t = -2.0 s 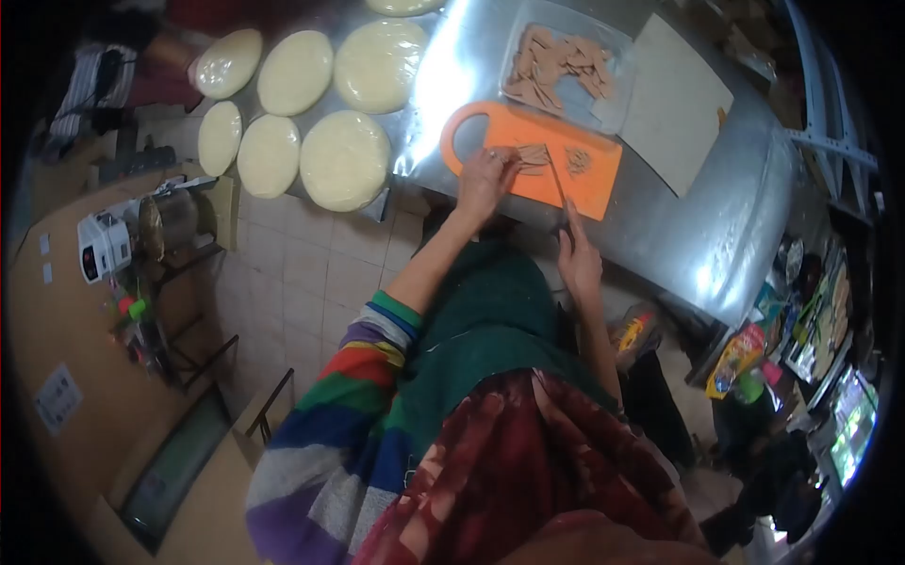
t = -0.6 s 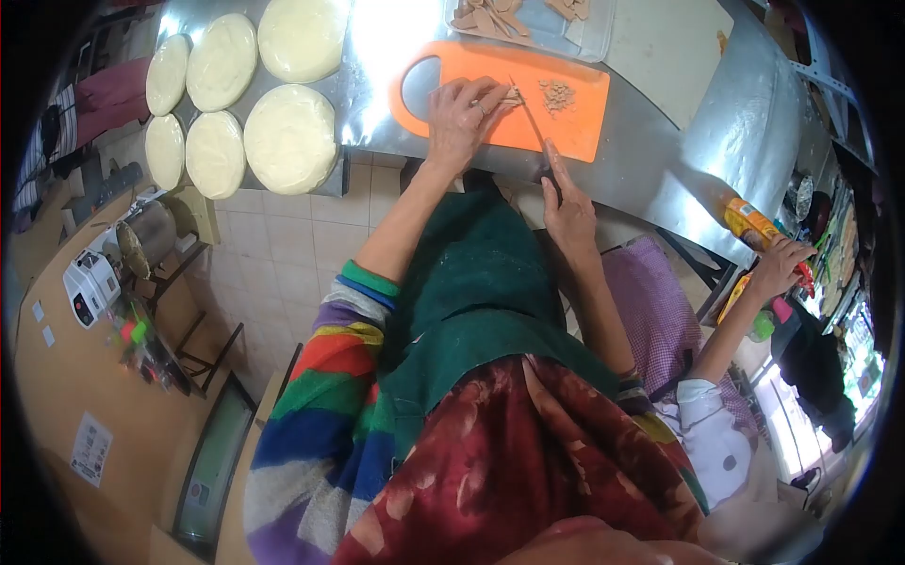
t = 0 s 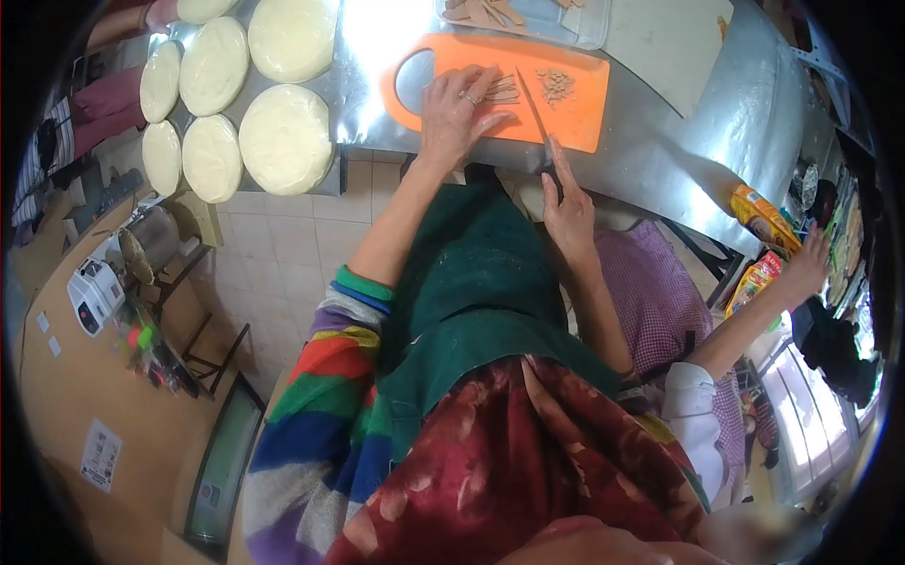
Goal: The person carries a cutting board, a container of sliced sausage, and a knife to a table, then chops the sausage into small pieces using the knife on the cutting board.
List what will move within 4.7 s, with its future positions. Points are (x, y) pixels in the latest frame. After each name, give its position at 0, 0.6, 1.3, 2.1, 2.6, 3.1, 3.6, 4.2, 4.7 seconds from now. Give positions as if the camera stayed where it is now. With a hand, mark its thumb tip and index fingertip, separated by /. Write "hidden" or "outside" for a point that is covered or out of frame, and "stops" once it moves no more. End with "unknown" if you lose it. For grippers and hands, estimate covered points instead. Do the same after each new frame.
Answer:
black-handled kitchen knife: (543, 131) (538, 131) (531, 131) (529, 131) (526, 128) (535, 124) (524, 130) stops
right hand: (548, 177)/(554, 138) (544, 178)/(549, 140) (535, 179)/(544, 140) (531, 178)/(540, 138) (527, 174)/(535, 133) (535, 170)/(546, 131) (526, 178)/(537, 136) (525, 170)/(535, 129) (524, 177)/(535, 137)

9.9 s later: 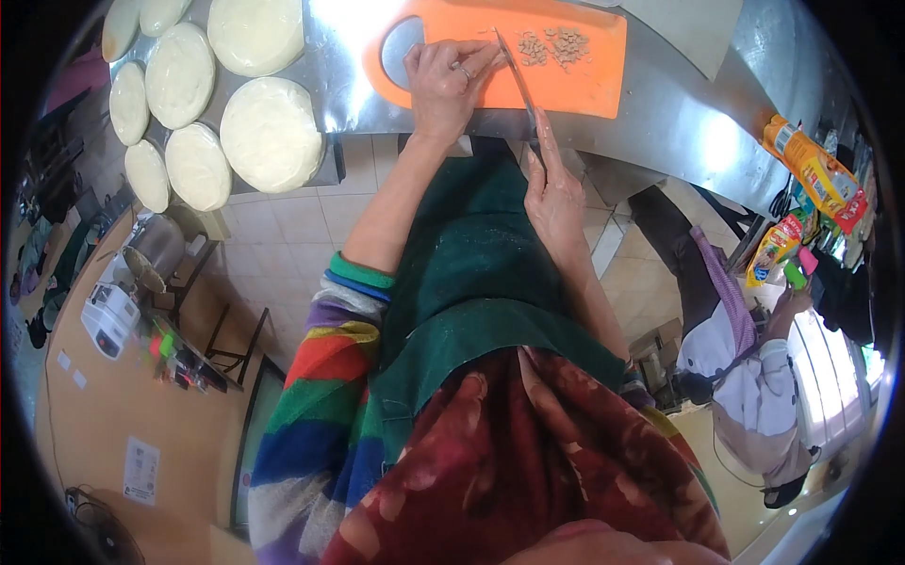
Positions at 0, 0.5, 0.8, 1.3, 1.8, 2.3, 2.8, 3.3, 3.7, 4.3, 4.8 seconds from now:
right hand: (534, 156)/(543, 109) (530, 155)/(539, 106) (525, 151)/(535, 102) (533, 147)/(543, 102) (528, 158)/(538, 111) (519, 154)/(532, 105) (520, 149)/(533, 104) (531, 158)/(545, 111) (521, 161)/(532, 114) (516, 158)/(531, 113) (513, 158)/(529, 111)

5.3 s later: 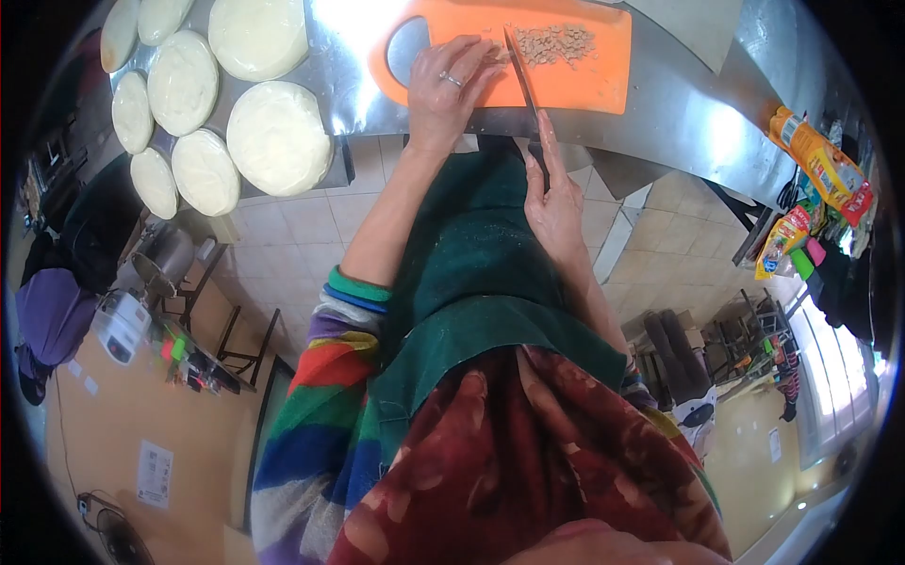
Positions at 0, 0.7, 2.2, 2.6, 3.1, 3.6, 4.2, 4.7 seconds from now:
right hand: (531, 160)/(545, 114) (524, 158)/(537, 110) (526, 150)/(539, 104) (525, 159)/(537, 111) (520, 156)/(532, 108) (514, 152)/(526, 104) (532, 153)/(543, 106) (516, 163)/(529, 114)

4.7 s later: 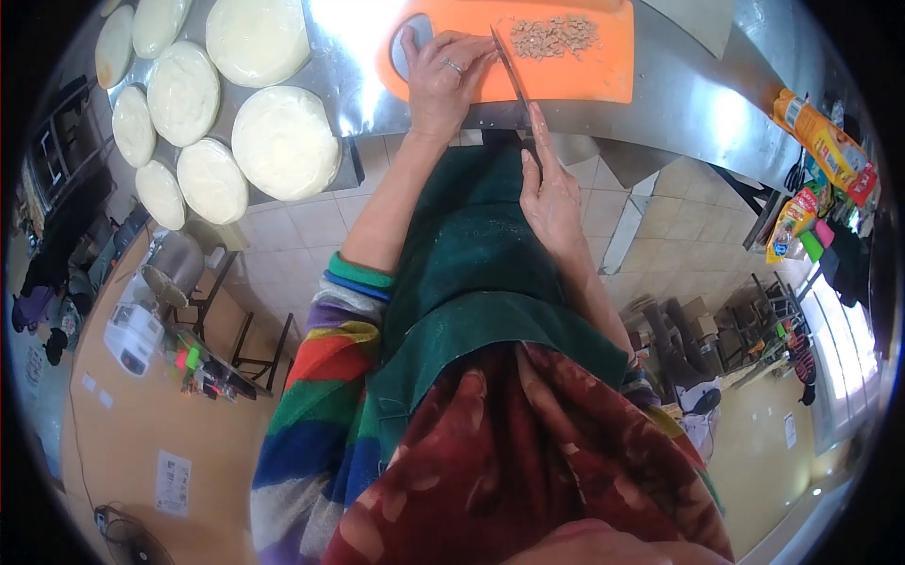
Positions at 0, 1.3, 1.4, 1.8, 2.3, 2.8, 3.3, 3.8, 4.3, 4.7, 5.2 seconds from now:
left hand: (491, 59)/(490, 47) (488, 59)/(486, 50) (487, 58)/(486, 49) (483, 58)/(479, 44) (481, 63)/(474, 44) (481, 59)/(475, 42) (478, 62)/(474, 44) (486, 65)/(476, 37) stops

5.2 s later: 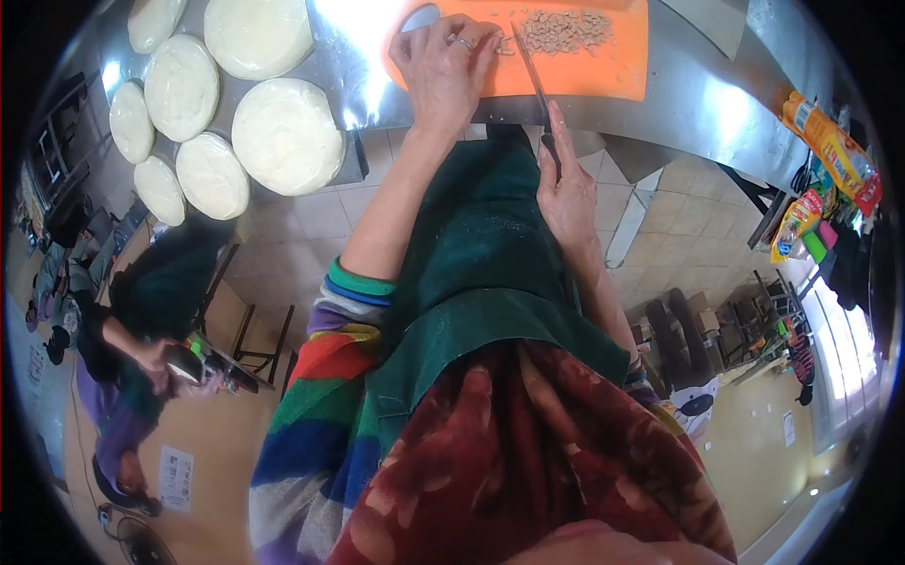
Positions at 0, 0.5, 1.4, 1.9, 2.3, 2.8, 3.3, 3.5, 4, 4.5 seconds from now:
right hand: (545, 150)/(557, 105) (550, 153)/(551, 111) (547, 152)/(555, 107) (541, 150)/(550, 107) (548, 149)/(552, 108) (548, 148)/(556, 106) (544, 147)/(555, 104) (539, 152)/(547, 106) (535, 148)/(542, 102) (541, 137)/(547, 88)

